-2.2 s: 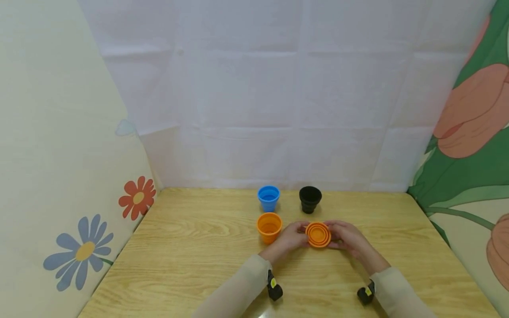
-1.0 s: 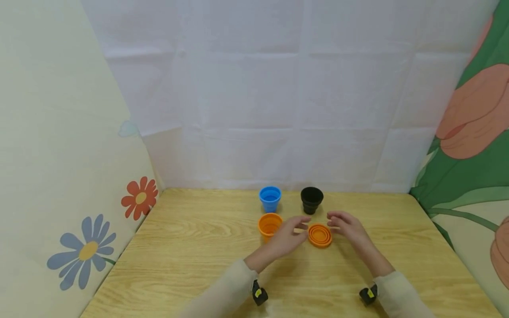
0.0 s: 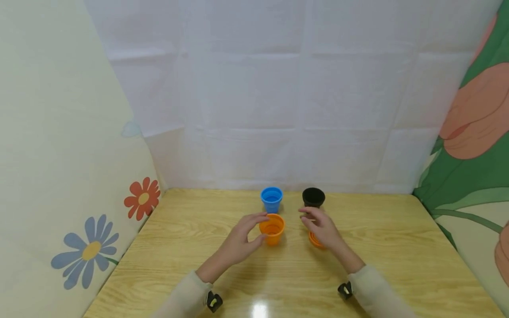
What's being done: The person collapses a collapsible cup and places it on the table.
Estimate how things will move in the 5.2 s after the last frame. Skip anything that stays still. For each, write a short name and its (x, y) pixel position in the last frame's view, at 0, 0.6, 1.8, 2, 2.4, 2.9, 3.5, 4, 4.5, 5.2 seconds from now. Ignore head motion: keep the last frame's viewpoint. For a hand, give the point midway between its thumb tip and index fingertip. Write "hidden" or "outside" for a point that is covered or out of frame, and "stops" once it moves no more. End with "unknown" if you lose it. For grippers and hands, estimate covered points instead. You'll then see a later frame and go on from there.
orange collapsible cup: (272, 229) (272, 229) (271, 234) (273, 238) (275, 242) (279, 247) (281, 246) (283, 243) (281, 238) (280, 236)
left hand: (252, 226) (247, 228) (251, 227) (252, 228) (255, 229) (258, 233) (260, 235) (260, 235) (258, 230) (257, 229)
right hand: (284, 213) (267, 218) (260, 226) (262, 226) (264, 230) (266, 234) (269, 235) (270, 233) (272, 230) (271, 228)

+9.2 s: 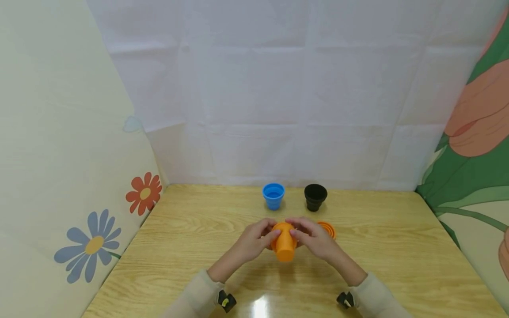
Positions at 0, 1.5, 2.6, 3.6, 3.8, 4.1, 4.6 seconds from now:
left hand: (264, 227) (265, 231) (264, 231) (264, 239) (264, 238) (263, 232) (263, 229)
right hand: (271, 224) (272, 227) (272, 227) (272, 239) (271, 237) (271, 230) (273, 227)

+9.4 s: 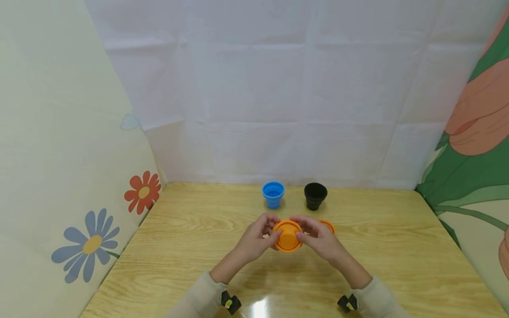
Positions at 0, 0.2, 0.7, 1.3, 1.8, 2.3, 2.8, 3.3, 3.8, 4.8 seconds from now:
orange collapsible cup: (287, 236) (288, 237) (288, 237) (287, 241) (288, 244) (288, 243) (286, 245) stops
right hand: (277, 224) (276, 224) (276, 223) (273, 226) (273, 229) stops

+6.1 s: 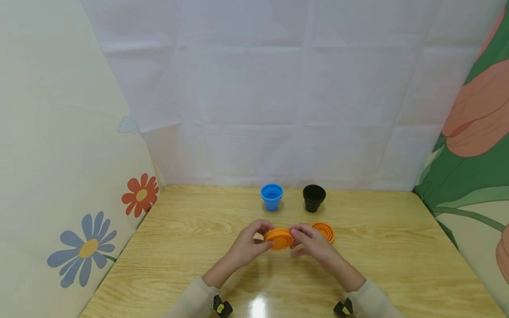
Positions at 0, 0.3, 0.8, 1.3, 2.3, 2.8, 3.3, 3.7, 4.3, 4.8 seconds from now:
orange collapsible cup: (279, 238) (279, 237) (281, 239) (282, 241) (283, 238) (280, 234) (275, 233) (273, 232) (270, 234) (267, 235)
left hand: (259, 233) (257, 236) (259, 243) (259, 245) (260, 244) (251, 223) (250, 225) (248, 225) (245, 226) (242, 228)
right hand: (272, 228) (272, 227) (273, 227) (273, 229) (275, 227) (273, 224) (267, 222) (265, 221) (262, 222) (260, 223)

